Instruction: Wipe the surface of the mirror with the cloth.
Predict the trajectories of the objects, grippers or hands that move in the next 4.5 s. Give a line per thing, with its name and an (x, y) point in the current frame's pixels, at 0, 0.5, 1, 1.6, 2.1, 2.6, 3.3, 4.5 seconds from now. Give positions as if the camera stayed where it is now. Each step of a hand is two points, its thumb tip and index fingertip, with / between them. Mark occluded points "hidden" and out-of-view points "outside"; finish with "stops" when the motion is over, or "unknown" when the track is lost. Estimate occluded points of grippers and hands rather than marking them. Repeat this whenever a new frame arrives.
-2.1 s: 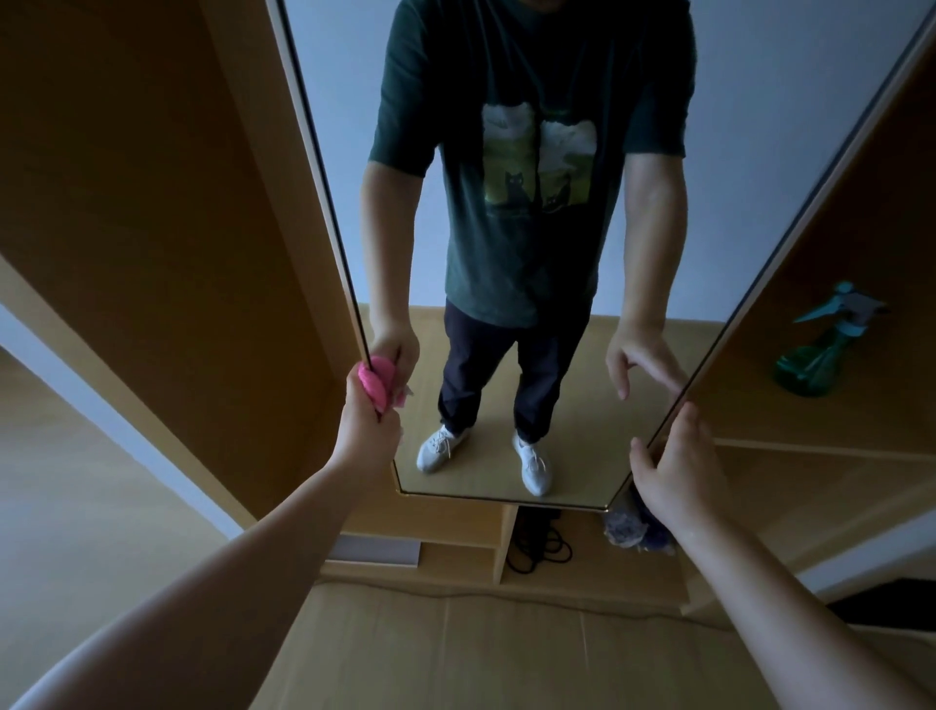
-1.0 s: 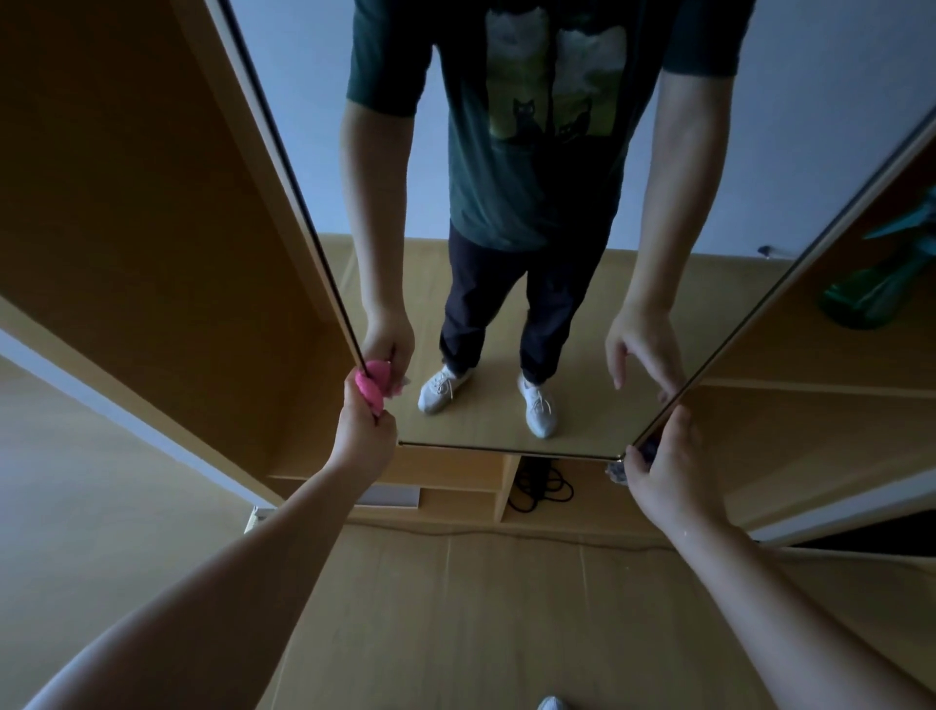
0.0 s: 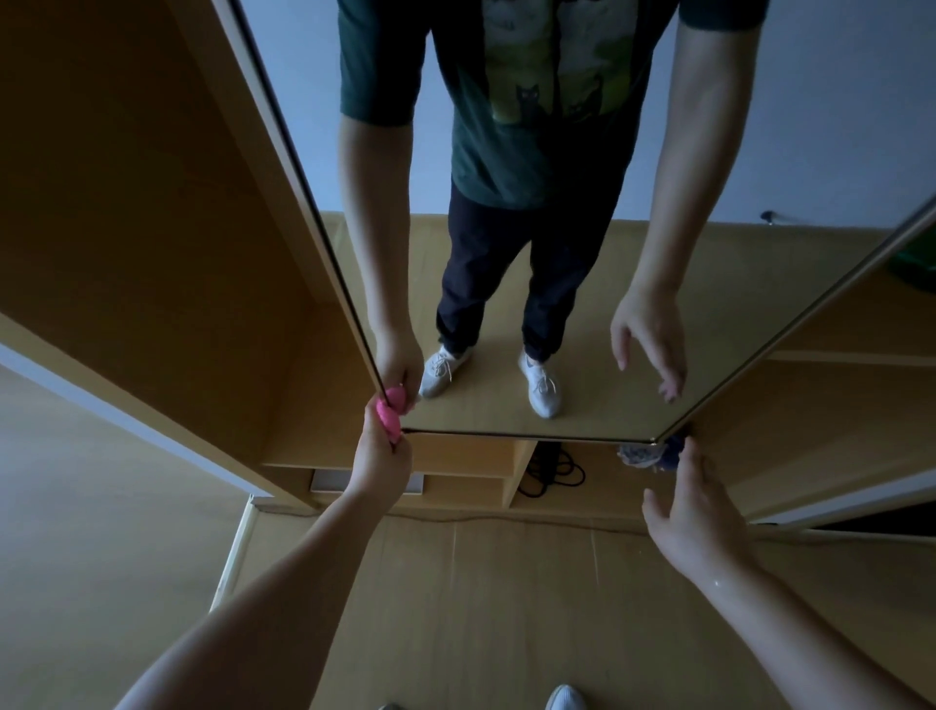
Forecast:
pink cloth: (388, 419) (402, 473) (425, 500) (423, 474) (414, 452) (444, 454) (502, 460) (617, 473)
full-length mirror: (563, 183) (563, 183) (563, 183) (563, 183) (546, 227) stops
left hand: (393, 443)/(390, 394) (385, 507)/(395, 462) (424, 544)/(429, 508) (364, 427)/(367, 389) (379, 442)/(390, 386) (382, 473)/(374, 386) (387, 503)/(391, 436) (517, 511)/(533, 456)
right hand: (644, 488)/(691, 436) (512, 520)/(515, 492) (413, 530)/(404, 490) (433, 470)/(442, 465) (416, 441)/(420, 435) (458, 448)/(460, 444) (515, 451)/(508, 434) (631, 461)/(625, 436)

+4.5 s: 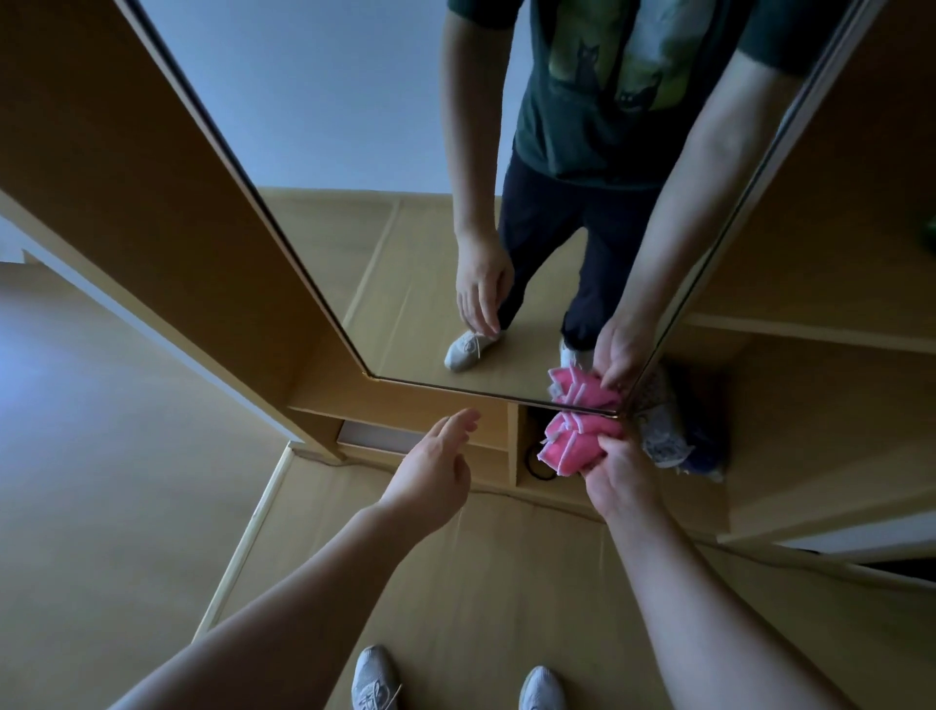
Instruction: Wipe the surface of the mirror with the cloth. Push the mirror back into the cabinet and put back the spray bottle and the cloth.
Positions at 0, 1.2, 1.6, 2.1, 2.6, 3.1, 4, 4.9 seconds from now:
pink cloth: (576, 442) (239, 202) outside outside hidden outside outside outside
full-length mirror: (497, 168) (497, 168) (497, 168) outside outside outside hidden outside
left hand: (451, 456)/(476, 406) (278, 220)/(193, 79) unknown
right hand: (592, 432)/(590, 407) (288, 173)/(291, 110) unknown

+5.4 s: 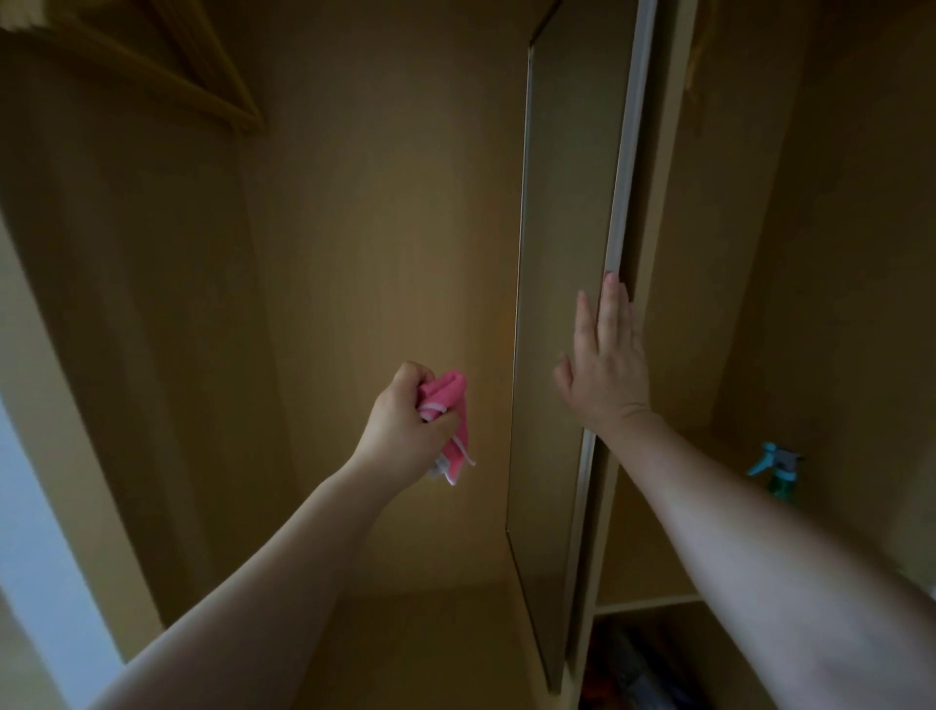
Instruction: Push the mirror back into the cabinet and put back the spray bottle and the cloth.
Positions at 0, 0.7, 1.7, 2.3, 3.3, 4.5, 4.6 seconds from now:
pink cloth: (448, 422) (633, 515) (794, 497) (783, 485) (701, 665) outside outside
full-length mirror: (570, 315) (587, 451) stops
green spray bottle: (780, 477) (780, 477) (780, 477) (791, 488) (779, 615) outside outside
left hand: (445, 410)/(439, 393) (633, 501)/(627, 480) (791, 488)/(793, 471) (776, 480)/(774, 464) (685, 649)/(686, 605) outside/(328, 705) outside
right hand: (566, 354)/(588, 294) (776, 473)/(763, 431) (880, 492)/(873, 451) (770, 471)/(773, 462) (737, 580)/(735, 561) outside outside

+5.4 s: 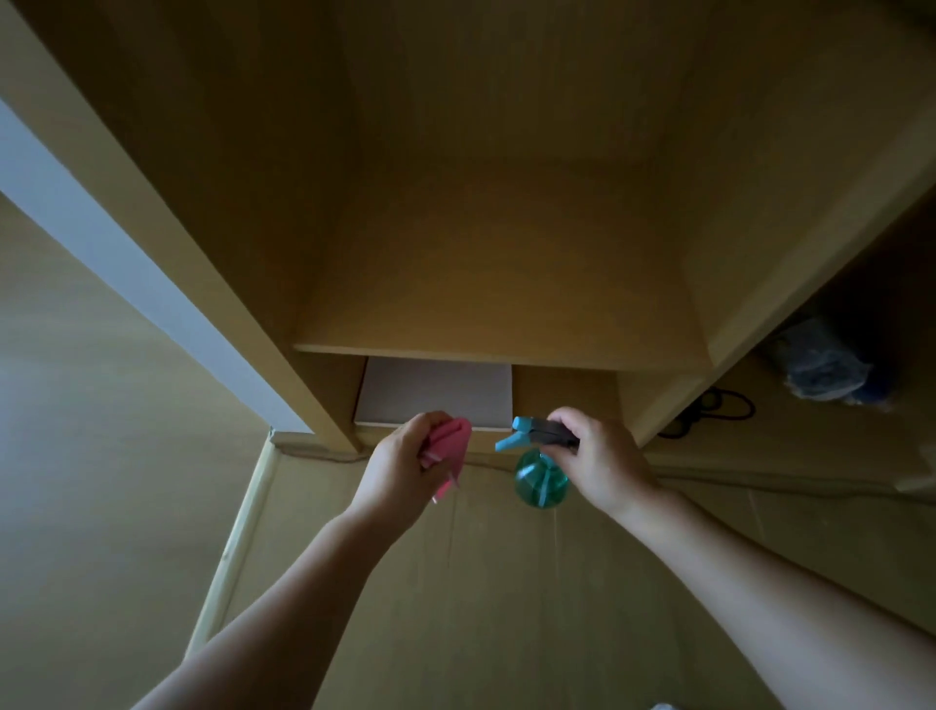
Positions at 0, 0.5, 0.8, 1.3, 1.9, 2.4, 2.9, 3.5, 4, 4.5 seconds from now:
pink cloth: (446, 452) (468, 444) (482, 433) (496, 434) (492, 433) (468, 432) (467, 432) (449, 428) (440, 406) (439, 397)
green spray bottle: (540, 464) (549, 437) (569, 424) (569, 424) (572, 403) stops
left hand: (448, 466)/(454, 425) (464, 451)/(472, 422) (479, 438)/(491, 414) (496, 436)/(505, 413) (491, 436)/(499, 413) (478, 435)/(473, 408) (446, 430)/(450, 407) (436, 428)/(446, 415) (398, 390)/(411, 374) (424, 415)/(426, 395)
right hand: (542, 449)/(544, 439) (553, 421)/(557, 402) (574, 407)/(575, 404) (575, 429)/(580, 389) (582, 452)/(568, 415) (470, 462)/(462, 430) (478, 428)/(476, 394) (461, 422)/(456, 434) (475, 386)/(467, 376) (466, 408)/(462, 383)

